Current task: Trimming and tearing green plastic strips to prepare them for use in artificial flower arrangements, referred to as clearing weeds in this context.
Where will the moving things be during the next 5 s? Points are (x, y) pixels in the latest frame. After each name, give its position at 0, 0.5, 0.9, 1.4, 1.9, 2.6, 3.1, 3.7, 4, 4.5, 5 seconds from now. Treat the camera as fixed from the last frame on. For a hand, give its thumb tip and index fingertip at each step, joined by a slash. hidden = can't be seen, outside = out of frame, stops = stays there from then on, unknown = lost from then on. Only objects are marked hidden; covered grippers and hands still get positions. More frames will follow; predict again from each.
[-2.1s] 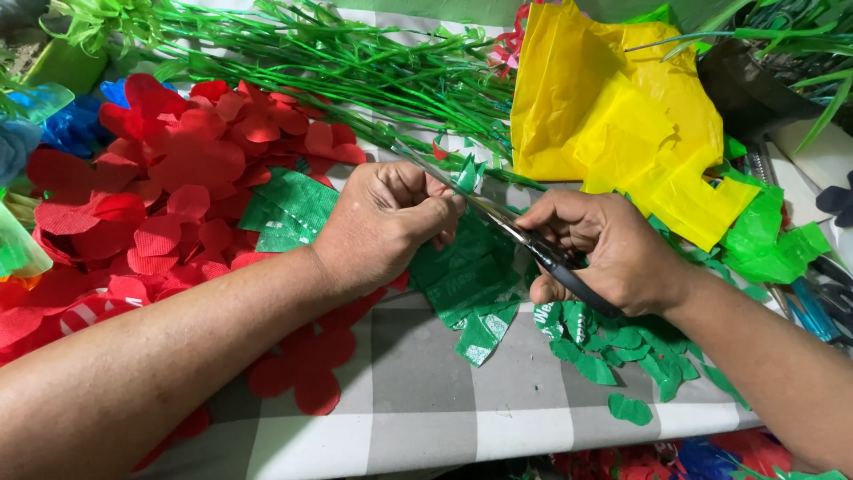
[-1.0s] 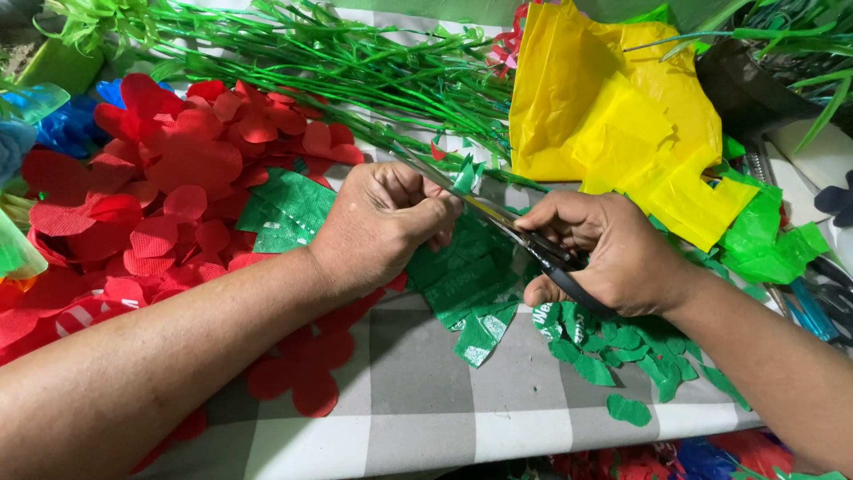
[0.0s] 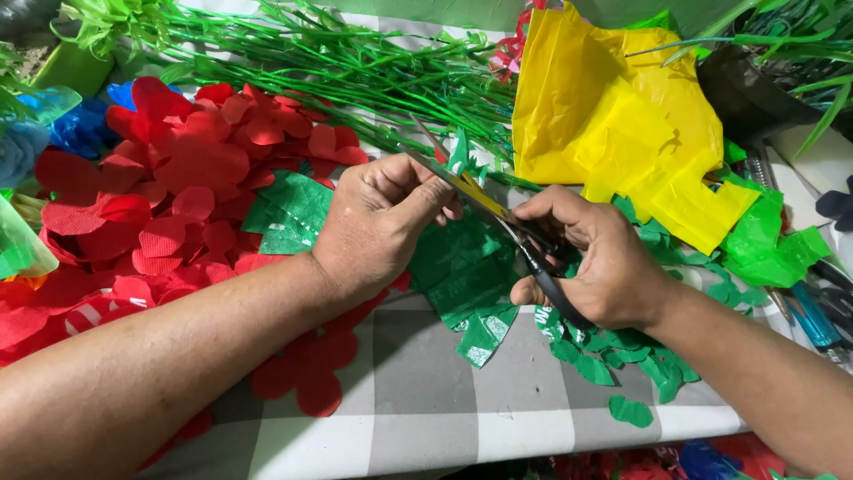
black-handled scissors: (508, 225) (505, 225) (503, 226) (517, 227) (517, 229) (517, 221) (552, 156) (555, 172) stops
small folded green plastic piece: (457, 171) (471, 181) (470, 179) (472, 176) (476, 182) (470, 181) (476, 180) (513, 256) (542, 267) (601, 232) hidden
left hand: (450, 179)/(449, 205) (462, 197)/(463, 225) (462, 192)/(460, 222) (462, 187)/(456, 218) (467, 196)/(454, 224) (460, 195)/(449, 227) (465, 193)/(453, 222) (496, 258)/(471, 270) (489, 234)/(482, 252) (430, 176)/(447, 181) (462, 194)/(466, 206)
right hand: (509, 297)/(515, 229) (500, 302)/(512, 232) (497, 301)/(509, 235) (533, 293)/(516, 232) (533, 297)/(519, 231) (522, 300)/(517, 220) (570, 216)/(573, 139) (531, 257)/(513, 234) (559, 244)/(546, 242) (552, 239)/(569, 229) (500, 273)/(510, 269)

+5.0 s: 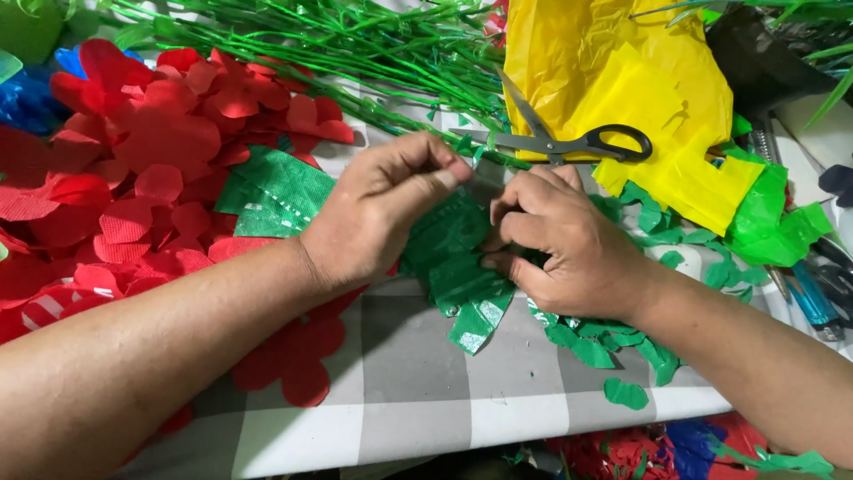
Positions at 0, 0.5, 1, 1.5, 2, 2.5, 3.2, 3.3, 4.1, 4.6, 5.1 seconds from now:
green plastic strip with white lettering: (460, 249) (501, 212) (500, 210) (501, 208) (498, 215) (513, 217) (516, 227) (516, 217) (501, 248) (494, 243) (496, 239)
left hand: (456, 172)/(460, 185) (491, 225)/(454, 224) (483, 210)/(449, 217) (477, 215)/(478, 205) (458, 216)/(480, 218) (494, 228)/(478, 244) (494, 238)/(479, 256) (491, 227)/(481, 243) (487, 228)/(496, 222) (487, 239)/(497, 223) (488, 228)/(487, 221)
right hand: (497, 255)/(507, 251) (531, 218)/(542, 220) (525, 225)/(530, 208) (530, 218)/(528, 200) (545, 217)/(539, 220) (529, 219)/(537, 204) (518, 238)/(536, 177) (519, 236)/(534, 170) (501, 238)/(496, 243) (504, 231)/(492, 234) (512, 245)/(495, 217)

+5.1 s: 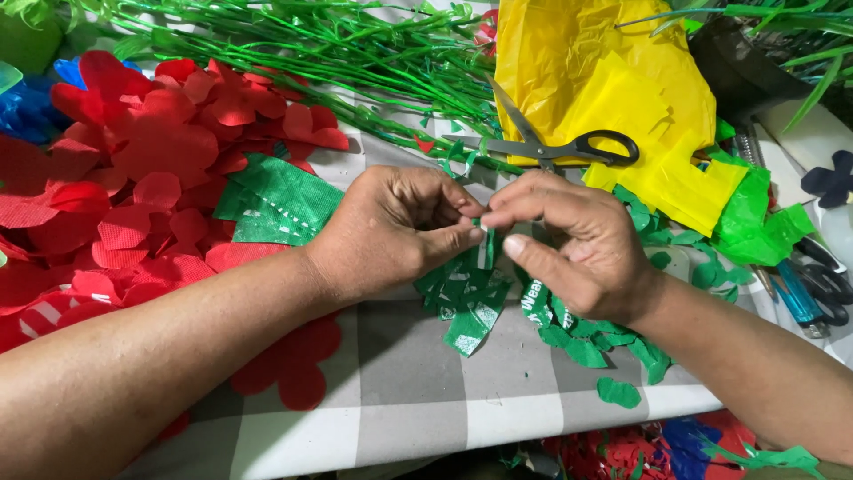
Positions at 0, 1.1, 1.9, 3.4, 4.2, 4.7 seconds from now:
green plastic strip with white lettering: (489, 241) (490, 221) (499, 232) (492, 228) (452, 161) (438, 143)
left hand: (482, 231)/(481, 224) (478, 226)/(457, 229) (490, 252)/(483, 243) (482, 237)/(485, 234) (451, 170)/(435, 182) (435, 153)/(419, 166)
right hand: (505, 247)/(488, 220) (507, 232)/(508, 184) (512, 218)/(500, 226) (492, 233)/(480, 208) (566, 169)/(585, 137) (558, 208)/(566, 150)

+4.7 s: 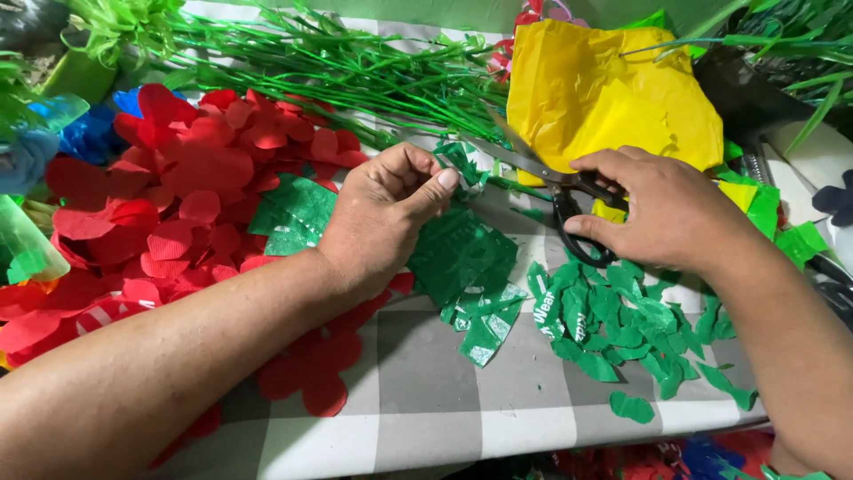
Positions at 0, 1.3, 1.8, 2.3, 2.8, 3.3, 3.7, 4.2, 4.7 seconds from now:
black-handled scissors: (552, 179) (587, 188) (500, 210) (493, 211) (492, 210) (497, 215) (497, 212) (500, 218) (504, 217)
green plastic strip with white lettering: (456, 165) (435, 148) (440, 155) (447, 163) (445, 161) (450, 164) stops
left hand: (453, 174)/(438, 186) (441, 163)/(427, 173) (450, 173)/(440, 188) (448, 177)/(443, 179) (448, 176)/(447, 179) (446, 173)/(451, 177) (451, 180)/(455, 185) (453, 184)/(455, 192) (449, 172)/(445, 185)
right hand: (569, 226)/(576, 171) (610, 257)/(577, 189) (494, 301)/(516, 205) (479, 290)/(511, 207) (479, 291)/(513, 208) (481, 287)/(515, 212) (487, 293)/(512, 212) (486, 295)/(514, 217) (487, 283)/(520, 213)

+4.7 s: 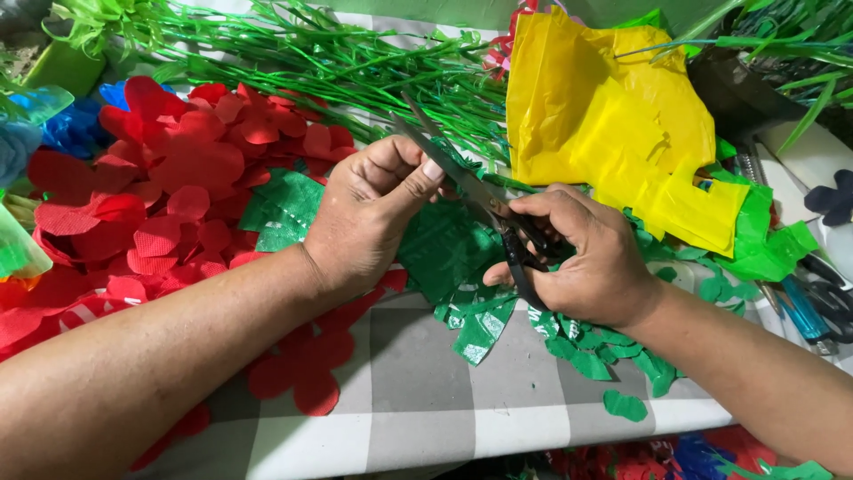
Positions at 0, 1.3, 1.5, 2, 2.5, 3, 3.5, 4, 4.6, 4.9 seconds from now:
black-handled scissors: (497, 213) (510, 221) (510, 219) (518, 208) (518, 205) (518, 213) (518, 223) stops
green plastic strip with white lettering: (449, 163) (468, 187) (466, 186) (458, 191) (456, 186) (455, 174) stops
left hand: (442, 167)/(439, 181) (457, 198)/(452, 210) (459, 196)/(453, 210) (459, 186)/(449, 198) (453, 175)/(444, 182) (454, 173)/(450, 186) (463, 183)/(452, 195) (463, 182)/(451, 204) stops
right hand: (481, 280)/(514, 209) (509, 297)/(519, 218) (509, 297)/(520, 221) (514, 278)/(525, 209) (524, 276)/(519, 204) (523, 283)/(516, 212) (527, 283)/(514, 216) (536, 285)/(518, 220) (525, 291)/(513, 226) (524, 292)/(512, 225)

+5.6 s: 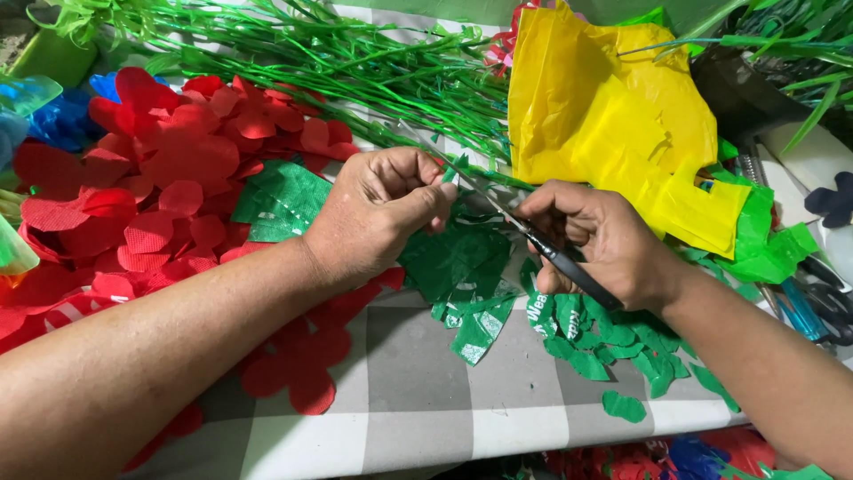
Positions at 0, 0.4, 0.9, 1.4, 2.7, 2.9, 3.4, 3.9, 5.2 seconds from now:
left hand: (454, 187)/(438, 202) (457, 193)/(438, 211) (457, 194)/(437, 212) (459, 182)/(448, 208) (465, 182)/(459, 212) (462, 181)/(458, 211) (458, 176)/(454, 207) stops
right hand: (535, 287)/(518, 223) (529, 294)/(514, 226) (527, 295)/(516, 228) (534, 280)/(523, 210) (516, 287)/(515, 227) (513, 282)/(513, 226) (527, 266)/(515, 224) (528, 292)/(516, 228) (532, 287)/(521, 223)

